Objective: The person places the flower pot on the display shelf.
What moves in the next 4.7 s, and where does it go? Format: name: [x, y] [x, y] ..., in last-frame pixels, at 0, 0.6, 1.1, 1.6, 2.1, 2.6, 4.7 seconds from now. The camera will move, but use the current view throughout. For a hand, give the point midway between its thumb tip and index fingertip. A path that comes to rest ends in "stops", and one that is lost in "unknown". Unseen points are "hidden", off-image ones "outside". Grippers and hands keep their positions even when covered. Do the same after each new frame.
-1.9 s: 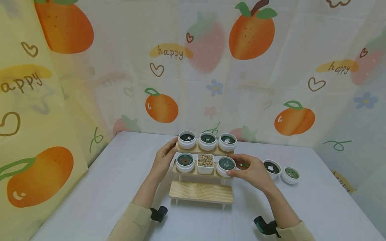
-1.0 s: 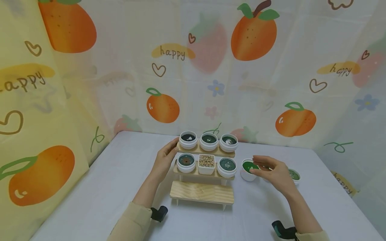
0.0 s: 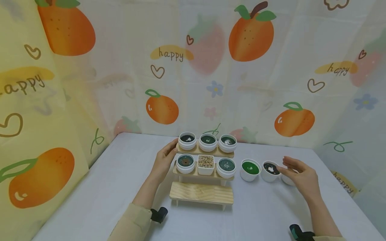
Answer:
small round white pot with light green filling: [287, 179] [287, 179] [287, 179] [287, 179] [291, 176] [291, 176] [288, 162]
right hand: [277, 161] [289, 164] [292, 167] [292, 170] [290, 172] [289, 174] [287, 160]

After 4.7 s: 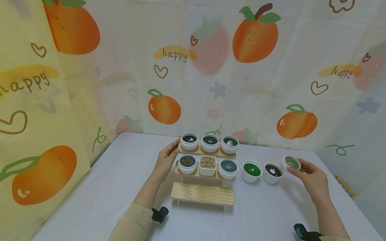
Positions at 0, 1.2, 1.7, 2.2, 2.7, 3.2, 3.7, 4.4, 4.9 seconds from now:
small round white pot with light green filling: [291, 164] [259, 157] [244, 157] [223, 165] [205, 174] [190, 188] [187, 192] [186, 189] [186, 188]
right hand: [289, 162] [257, 155] [242, 156] [221, 163] [203, 173] [187, 187] [183, 190] [183, 187] [183, 187]

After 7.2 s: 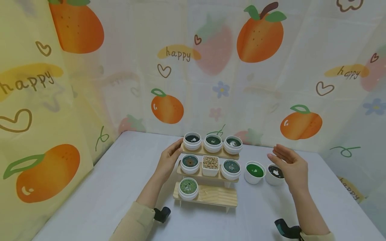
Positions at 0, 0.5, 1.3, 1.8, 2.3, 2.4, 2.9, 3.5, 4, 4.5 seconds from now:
tapered white pot with black filling: [275, 174] [275, 174] [275, 174] [277, 174] [277, 174] [277, 174] [277, 174] [279, 168] [279, 161] [275, 153]
right hand: [268, 150] [277, 154] [279, 164] [275, 169] [274, 170] [274, 170] [274, 170] [276, 164] [275, 157] [271, 150]

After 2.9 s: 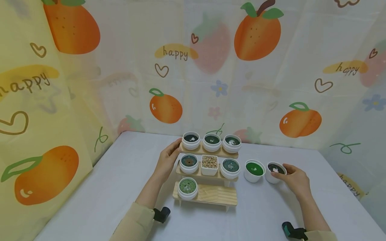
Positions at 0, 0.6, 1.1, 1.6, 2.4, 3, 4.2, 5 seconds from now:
tapered white pot with black filling: [276, 172] [277, 166] [276, 159] [272, 152] [248, 159] [227, 177] [212, 191] [210, 190]
right hand: [274, 168] [275, 162] [274, 155] [271, 148] [247, 157] [226, 174] [208, 189] [207, 188]

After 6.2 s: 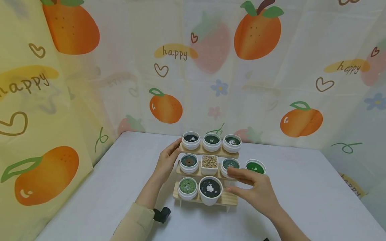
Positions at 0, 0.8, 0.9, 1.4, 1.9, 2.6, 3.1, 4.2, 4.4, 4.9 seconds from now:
tapered white pot with bright green filling: [255, 168] [255, 168] [255, 168] [255, 168] [255, 168] [254, 171] [254, 171] [254, 173] [253, 176] [253, 183]
right hand: [223, 179] [251, 158] [252, 157] [256, 156] [257, 159] [254, 166] [253, 168] [252, 168] [252, 171] [252, 177]

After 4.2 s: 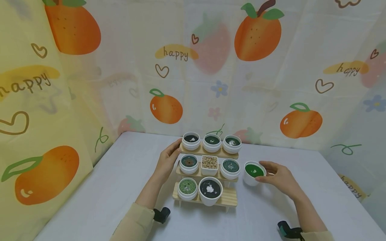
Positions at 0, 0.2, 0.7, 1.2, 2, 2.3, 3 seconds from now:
tapered white pot with bright green filling: [254, 173] [253, 176] [253, 183] [250, 190] [241, 194] [238, 194] [235, 193]
right hand: [252, 169] [251, 171] [252, 178] [250, 185] [240, 188] [238, 189] [235, 188]

